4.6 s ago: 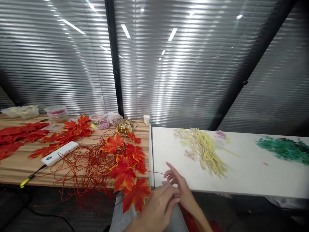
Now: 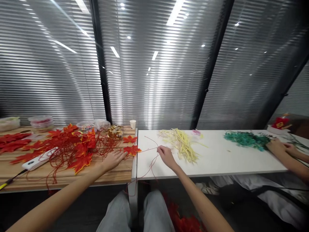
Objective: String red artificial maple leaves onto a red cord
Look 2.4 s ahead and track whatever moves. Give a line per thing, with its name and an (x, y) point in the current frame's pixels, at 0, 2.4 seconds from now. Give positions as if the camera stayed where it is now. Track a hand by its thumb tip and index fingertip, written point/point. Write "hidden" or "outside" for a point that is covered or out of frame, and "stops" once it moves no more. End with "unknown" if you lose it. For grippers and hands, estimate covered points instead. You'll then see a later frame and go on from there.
left hand: (121, 157)/(127, 154) (138, 160)/(140, 159)

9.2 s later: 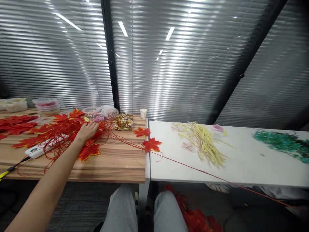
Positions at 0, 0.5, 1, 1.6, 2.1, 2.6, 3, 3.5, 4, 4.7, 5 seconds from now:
red cord: hidden hidden (150, 167) (140, 167) (170, 163) (160, 160) (159, 160) (154, 131) (160, 161) (165, 156) (161, 156)
sprig of two red maple leaves: (148, 140) (148, 140) (148, 140) (146, 139) (147, 139) (134, 128) (145, 134) (133, 128) (121, 122) (146, 137) (150, 135)
left hand: (96, 129)/(99, 126) (104, 140)/(107, 132) (128, 135)/(124, 138) (147, 139)/(147, 140) (146, 138)/(145, 140) (140, 130)/(142, 134) (148, 138)/(146, 137) unknown

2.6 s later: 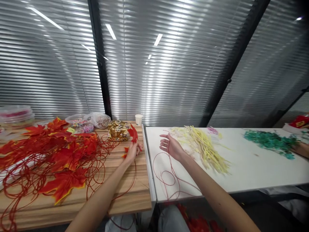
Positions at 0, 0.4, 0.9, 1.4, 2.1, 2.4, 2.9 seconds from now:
red cord: (167, 177) (162, 175) (153, 140) (164, 175) (170, 170) (165, 170) (164, 169)
sprig of two red maple leaves: (132, 139) (145, 145) (131, 139) (116, 133) (147, 149) (151, 146) (151, 147)
left hand: (138, 141)/(141, 146) (149, 149)/(146, 148) unknown
right hand: (168, 133)/(162, 137) (167, 132)/(161, 133) (188, 134)/(183, 133) (189, 133)/(183, 132) (163, 138)/(158, 142) (162, 139)/(157, 144) (159, 142)/(156, 146)

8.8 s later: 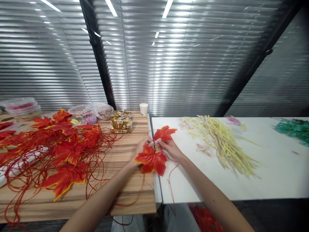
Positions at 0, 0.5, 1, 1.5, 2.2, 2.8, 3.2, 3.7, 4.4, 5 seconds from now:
red cord: (169, 177) (169, 177) (169, 177) (169, 177) (170, 179) (170, 179) (169, 177) (169, 177) (160, 171) (159, 158)
sprig of two red maple leaves: (156, 151) (157, 152) (160, 154) (158, 153) (157, 155) (157, 155) (157, 154) (157, 152) (160, 136) (172, 126)
left hand: (154, 146)/(154, 146) (155, 146)/(155, 148) (155, 148)/(156, 148) (153, 143)/(154, 146) (155, 145)/(156, 148) (154, 144)/(155, 147) (154, 143)/(155, 146) (155, 143)/(156, 145) (165, 158)/(168, 154) (163, 157)/(169, 155)
right hand: (160, 141)/(158, 145) (160, 142)/(157, 146) (157, 148)/(154, 148) (158, 147)/(157, 150) (157, 147)/(155, 149) (157, 148)/(156, 150) (158, 146)/(158, 150) (159, 145)/(157, 147) (166, 134)/(165, 137) (178, 129)/(178, 130)

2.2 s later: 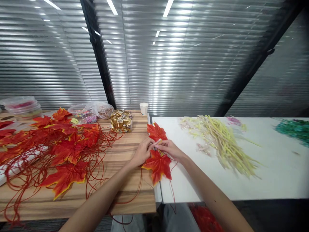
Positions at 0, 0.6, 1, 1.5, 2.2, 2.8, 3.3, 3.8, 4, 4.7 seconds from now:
red cord: (170, 179) (170, 179) (169, 177) (169, 177) (159, 171) (159, 158) (161, 158) (162, 160) (155, 161) (152, 164)
sprig of two red maple leaves: (157, 155) (157, 155) (157, 154) (157, 152) (160, 135) (172, 126) (185, 121) (181, 123) (173, 127) (170, 132)
left hand: (155, 145)/(156, 147) (154, 144)/(155, 147) (154, 143)/(155, 145) (155, 143)/(156, 144) (165, 158)/(168, 154) (163, 157)/(169, 154) (164, 162)/(169, 156) (164, 164)/(171, 157) (164, 159)/(169, 160) (161, 148)/(163, 157)
right hand: (157, 147)/(155, 149) (157, 147)/(156, 150) (159, 146)/(158, 150) (159, 145)/(157, 147) (166, 134)/(165, 136) (178, 128)/(178, 129) (189, 125)/(190, 125) (186, 127)/(187, 127) (179, 128)/(179, 129) (174, 131)/(175, 132)

